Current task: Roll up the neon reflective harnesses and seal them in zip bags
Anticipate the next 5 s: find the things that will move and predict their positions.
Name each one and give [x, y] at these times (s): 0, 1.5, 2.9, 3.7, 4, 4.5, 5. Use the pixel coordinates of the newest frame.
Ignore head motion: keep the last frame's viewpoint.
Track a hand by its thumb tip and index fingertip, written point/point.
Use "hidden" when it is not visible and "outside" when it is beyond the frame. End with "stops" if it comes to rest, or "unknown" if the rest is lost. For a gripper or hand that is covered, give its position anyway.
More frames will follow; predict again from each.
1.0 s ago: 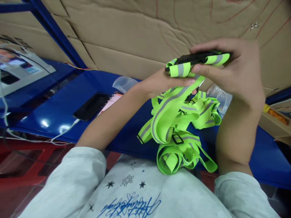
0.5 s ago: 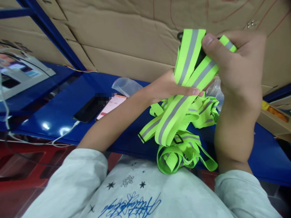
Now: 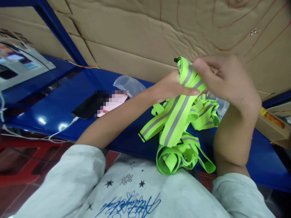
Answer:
neon reflective harness: [182, 100] [182, 95] [186, 89] [209, 75] [210, 70] [194, 86] [204, 75]
left hand: [204, 92]/[202, 84] [201, 97]/[205, 99] [202, 98]/[205, 97] [206, 104]/[217, 101] [202, 108]/[205, 101] [203, 104]/[207, 97] [208, 100]/[214, 99]

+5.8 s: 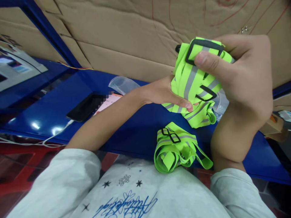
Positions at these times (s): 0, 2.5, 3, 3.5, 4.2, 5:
neon reflective harness: [196, 74] [176, 55] [216, 33] [219, 32] [192, 64] [181, 74]
clear zip bag: [128, 87] [128, 87] [128, 87] [142, 98] [160, 79] [161, 79]
left hand: [194, 109]/[196, 103] [183, 47]/[173, 47] [134, 68]/[121, 60] [140, 84]/[133, 76] [166, 64]/[173, 64] [166, 92]/[170, 58]
right hand: [190, 55]/[198, 70] [170, 66]/[178, 43] [204, 56]/[224, 13] [209, 54]/[230, 8] [189, 66]/[192, 60] [179, 72]/[180, 66]

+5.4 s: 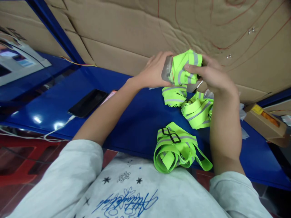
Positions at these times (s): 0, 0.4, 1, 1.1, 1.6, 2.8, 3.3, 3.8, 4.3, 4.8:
neon reflective harness: [186, 67] [181, 73] [181, 73] [180, 73] [182, 68] [184, 73] [183, 68] [160, 97] [165, 107] [166, 117]
clear zip bag: [167, 71] [169, 78] [169, 80] [169, 80] [169, 76] [172, 80] [172, 79] [159, 96] [165, 104] [170, 113]
left hand: [174, 87]/[177, 57] [177, 93]/[180, 63] [178, 90]/[179, 60] [178, 91]/[180, 60] [181, 88]/[181, 54] [184, 91]/[183, 59] [192, 88]/[188, 58] [184, 88]/[187, 69] [184, 78]/[184, 75] [181, 104]/[184, 103]
right hand: [183, 67]/[186, 61] [177, 72]/[183, 69] [177, 85]/[177, 58] [177, 83]/[177, 59] [185, 73]/[184, 56] [180, 74]/[179, 64] [185, 61]/[189, 59] unknown

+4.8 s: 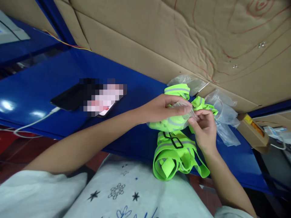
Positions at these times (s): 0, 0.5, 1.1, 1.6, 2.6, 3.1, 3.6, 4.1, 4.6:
neon reflective harness: [172, 120] [172, 112] [176, 118] [177, 120] [179, 126] [178, 126] [177, 129] [178, 134] [179, 136]
clear zip bag: [175, 116] [174, 108] [179, 112] [180, 113] [181, 120] [180, 122] [179, 125] [180, 130] [180, 133]
left hand: [194, 110]/[193, 108] [178, 85]/[185, 97] [190, 113]/[191, 106] [192, 118]/[193, 110] [195, 129]/[196, 120] [194, 116]/[188, 118] [191, 113]/[188, 117] [193, 121]/[186, 125] [191, 126]/[189, 125]
right hand: [190, 117]/[197, 114] [196, 120]/[196, 119] [197, 119]/[198, 121] [196, 120]/[197, 122] [193, 123]/[195, 125] [192, 125]/[194, 127] [191, 126]/[191, 128] [187, 129]/[188, 129] [187, 130]/[188, 128]

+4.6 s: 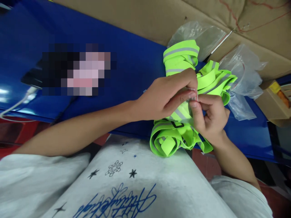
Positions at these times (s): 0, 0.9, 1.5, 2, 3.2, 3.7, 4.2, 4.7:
neon reflective harness: [180, 113] [149, 75] [124, 44] stops
clear zip bag: [182, 109] [150, 73] [123, 43] stops
neon reflective harness: [175, 136] [175, 136] [175, 136] [175, 136] [175, 82] [182, 87] [177, 83] [177, 84]
right hand: [190, 104]/[192, 103] [171, 124]/[170, 110] [166, 128]/[164, 117] [165, 128]/[163, 116] [169, 116]/[189, 80] [214, 88]/[229, 73] [202, 114]/[223, 70] [177, 117]/[203, 83]

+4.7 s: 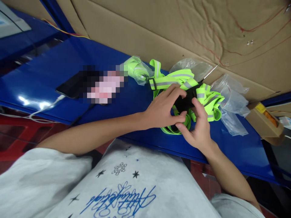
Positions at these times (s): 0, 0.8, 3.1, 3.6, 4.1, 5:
neon reflective harness: [175, 100] [171, 101] hidden hidden [162, 101] [173, 107]
left hand: [182, 112]/[184, 100] [182, 117]/[184, 108] unknown
right hand: [175, 126]/[193, 100] [183, 117]/[190, 95] unknown

